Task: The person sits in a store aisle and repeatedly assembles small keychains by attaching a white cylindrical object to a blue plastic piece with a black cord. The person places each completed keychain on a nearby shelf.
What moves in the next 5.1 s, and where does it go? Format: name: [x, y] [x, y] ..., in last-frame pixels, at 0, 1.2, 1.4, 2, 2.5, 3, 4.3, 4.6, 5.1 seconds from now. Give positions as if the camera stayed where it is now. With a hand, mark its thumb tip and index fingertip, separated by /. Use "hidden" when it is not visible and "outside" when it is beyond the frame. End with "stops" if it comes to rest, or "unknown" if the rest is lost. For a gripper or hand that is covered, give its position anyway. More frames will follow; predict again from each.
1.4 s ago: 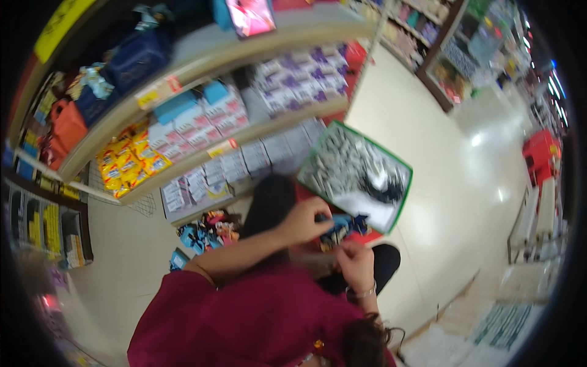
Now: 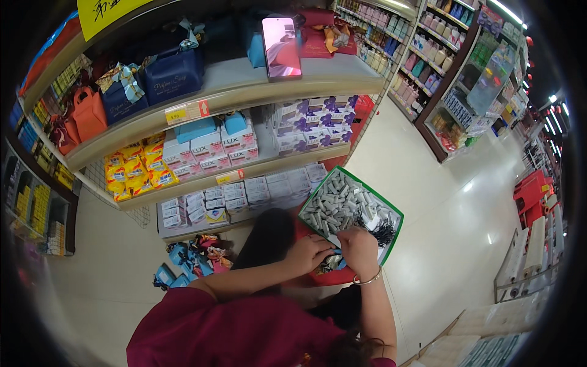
light blue gift bag with ribbon: [334, 258] [325, 258] [331, 256] [323, 257] [327, 260] [325, 265] [322, 270] [322, 269] [316, 261]
left hand: [330, 254]/[331, 248] [330, 251]/[334, 249] [330, 250]/[336, 248] [328, 243]/[331, 245] [331, 243]/[333, 239] [327, 248]/[326, 249] [324, 253]/[329, 246] [321, 253]/[328, 246] [326, 222]/[327, 217]
right hand: [343, 238]/[338, 238] [339, 245]/[335, 241] [347, 252]/[352, 242] [334, 254]/[335, 251] [342, 245]/[339, 238] [334, 252]/[336, 249] [330, 257]/[328, 253] [327, 258]/[325, 254] [331, 253]/[328, 252]

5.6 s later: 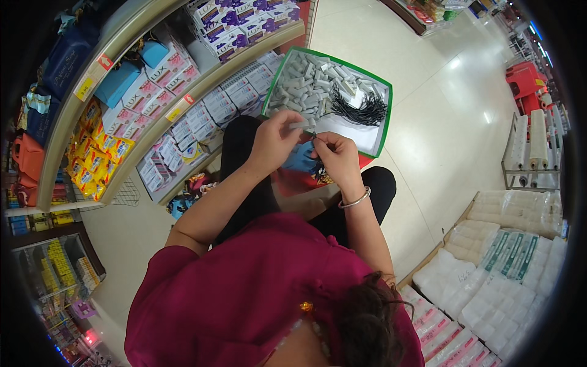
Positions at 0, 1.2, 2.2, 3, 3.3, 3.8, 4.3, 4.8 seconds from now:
light blue gift bag with ribbon: [302, 159] [303, 159] [309, 158] [214, 164] [194, 195] [197, 237] hidden hidden
white cylindrical security tag: [299, 125] [308, 136] [314, 130] [193, 154] hidden hidden hidden hidden
left hand: [299, 133]/[300, 121] [296, 137]/[306, 129] [301, 142]/[308, 131] [221, 158]/[217, 131] [191, 181]/[188, 178] [181, 235]/[181, 235] [209, 152]/[203, 143] [267, 111]/[269, 99]
right hand: [316, 142]/[311, 142] [313, 142]/[312, 143] [312, 140]/[318, 140] [330, 131]/[324, 127] [304, 137]/[298, 135] [308, 144]/[303, 143] [340, 134]/[339, 131] [342, 120]/[344, 118]

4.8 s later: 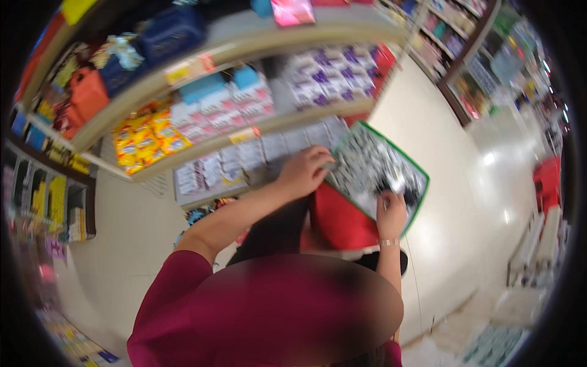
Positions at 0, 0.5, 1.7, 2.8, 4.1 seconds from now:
light blue gift bag with ribbon: hidden hidden hidden [333, 187] [357, 221]
left hand: [325, 171]/[330, 161] [237, 0]/outside outside [336, 154]/[338, 157] [353, 219]/[351, 212]
right hand: [380, 197]/[383, 196] [367, 195]/[367, 195] [370, 201]/[369, 199] [374, 201]/[375, 198] [411, 204]/[405, 199]

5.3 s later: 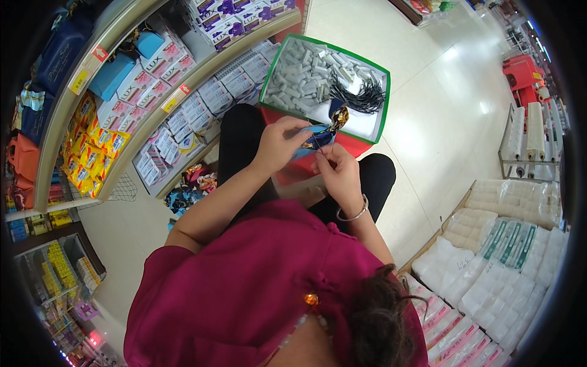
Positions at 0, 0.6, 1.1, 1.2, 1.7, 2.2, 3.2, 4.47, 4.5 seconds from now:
light blue gift bag with ribbon: [316, 139] [317, 140] [318, 144] [319, 143] [317, 142] [316, 142] [305, 144] [326, 154] [326, 154]
thin black cord: [318, 147] [335, 148] [324, 104] [323, 102] [318, 111] [313, 120] [309, 132] [325, 128] [325, 128]
right hand: [320, 153]/[320, 153] [345, 153]/[343, 148] [321, 103]/[319, 105] [322, 106]/[320, 109] [333, 127]/[324, 124] [322, 116]/[321, 115] [319, 134]/[319, 130] [329, 125]/[330, 122] [329, 125]/[330, 122]

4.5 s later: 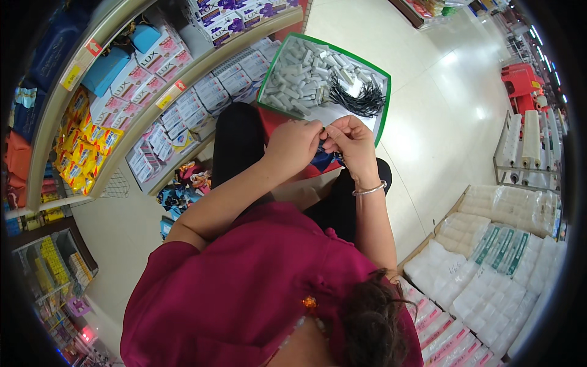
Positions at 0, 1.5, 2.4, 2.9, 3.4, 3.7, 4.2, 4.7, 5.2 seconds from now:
light blue gift bag with ribbon: [324, 158] [310, 157] [313, 149] [312, 150] [311, 151] [309, 150] [308, 152] [320, 152] [190, 169]
white cylindrical security tag: hidden hidden [321, 112] [322, 117] [322, 117] [322, 118] [315, 124] [314, 119] [162, 149]
thin black cord: [324, 131] [315, 137] [313, 125] [314, 126] [315, 127] [314, 127] [313, 134] [309, 136] hidden
left hand: [317, 134]/[314, 134] [311, 141]/[313, 134] [308, 131]/[311, 125] [310, 132]/[313, 126] [310, 132]/[312, 126] [309, 132]/[306, 122] [307, 132]/[297, 119] [317, 153]/[310, 124] [185, 154]/[182, 151]
right hand: [328, 129]/[329, 126] [318, 140]/[324, 137] [320, 119]/[317, 107] [320, 122]/[318, 111] [321, 122]/[317, 111] [322, 123]/[317, 112] [326, 135]/[318, 122] [349, 125]/[346, 111] [340, 121]/[331, 115]

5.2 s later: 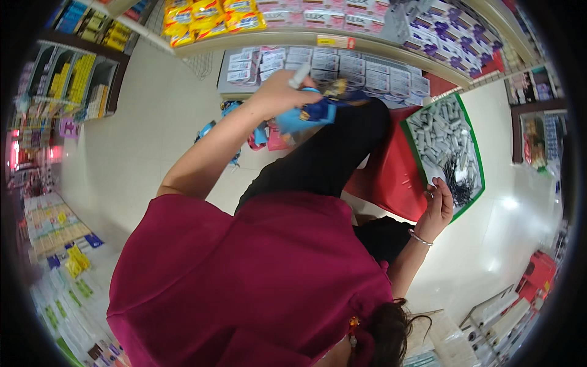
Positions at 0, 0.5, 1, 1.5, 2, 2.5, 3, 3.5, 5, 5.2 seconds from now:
light blue gift bag with ribbon: [307, 114] [232, 138] hidden hidden hidden hidden hidden hidden hidden hidden
left hand: [317, 99]/[311, 94] [237, 122]/[233, 121] [271, 85]/[266, 73] outside outside outside unknown
right hand: [439, 189]/[437, 179] [423, 181]/[419, 172] [418, 184]/[412, 180] [419, 190]/[415, 185] [416, 194]/[413, 188] [411, 198]/[410, 191] [414, 209]/[412, 203] [415, 205]/[414, 199] [440, 182]/[446, 180] [443, 182]/[445, 183]

